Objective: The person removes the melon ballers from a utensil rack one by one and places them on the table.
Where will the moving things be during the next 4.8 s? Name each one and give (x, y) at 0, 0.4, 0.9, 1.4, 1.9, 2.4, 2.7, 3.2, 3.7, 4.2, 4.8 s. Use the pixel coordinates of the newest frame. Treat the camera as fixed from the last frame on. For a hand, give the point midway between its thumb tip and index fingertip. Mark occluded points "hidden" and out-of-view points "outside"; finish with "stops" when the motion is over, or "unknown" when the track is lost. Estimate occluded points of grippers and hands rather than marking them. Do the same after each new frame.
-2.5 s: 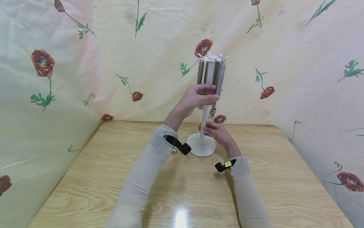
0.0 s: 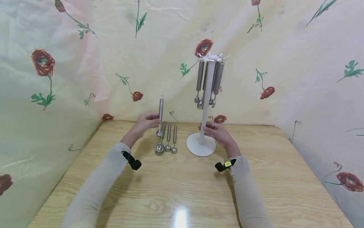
steel melon baller: (160, 116) (156, 122) (153, 130) (154, 133) (155, 135) (155, 136) (155, 136) (155, 136) (155, 136) (155, 136) (156, 128)
left hand: (166, 118) (160, 122) (159, 128) (159, 131) (160, 132) (161, 134) (161, 134) (160, 134) (160, 134) (160, 133) (159, 127)

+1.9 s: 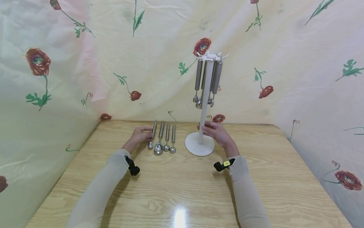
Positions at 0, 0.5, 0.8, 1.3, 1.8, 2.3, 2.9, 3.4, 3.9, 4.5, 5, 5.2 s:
left hand: (159, 132) (159, 133) (160, 134) (159, 134) (159, 133) (158, 133) (158, 127) (178, 110) (205, 92) (213, 89) stops

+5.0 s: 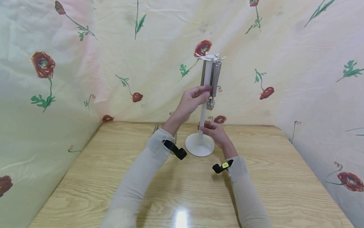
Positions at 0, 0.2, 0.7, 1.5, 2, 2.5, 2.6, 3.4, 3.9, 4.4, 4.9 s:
small steel melon baller: (214, 85) (214, 86) (214, 88) (219, 84) (218, 96) (192, 110) (189, 111) (156, 119) (147, 125) (147, 130) (147, 133)
left hand: (216, 90) (216, 90) (218, 91) (224, 87) (221, 100) (198, 113) (194, 114) (161, 121) (152, 126) (152, 130) (153, 133)

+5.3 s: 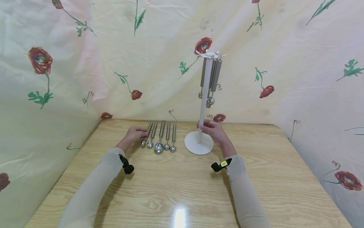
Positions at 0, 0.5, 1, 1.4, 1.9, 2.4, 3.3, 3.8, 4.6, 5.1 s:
left hand: (153, 132) (154, 133) (154, 134) (153, 134) (153, 133) (153, 134) (152, 133) (151, 129) (178, 105) (202, 92)

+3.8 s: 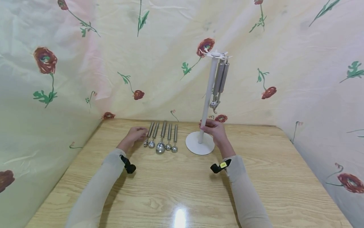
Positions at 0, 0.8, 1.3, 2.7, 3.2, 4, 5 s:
steel melon baller: (218, 83) (218, 83) (218, 83) (218, 84) (217, 85) (219, 85) (204, 91)
left hand: (153, 129) (180, 105) (204, 92) (220, 91) (222, 92) (223, 91) (209, 98)

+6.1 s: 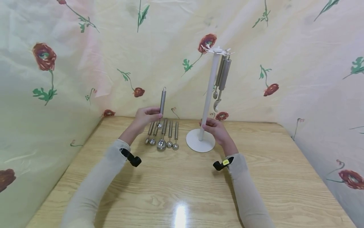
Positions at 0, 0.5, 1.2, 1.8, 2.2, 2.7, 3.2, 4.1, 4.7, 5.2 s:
steel melon baller: (162, 108) (149, 113) (145, 123) (144, 128) (145, 130) stops
left hand: (167, 112) (154, 116) (150, 124) (150, 128) stops

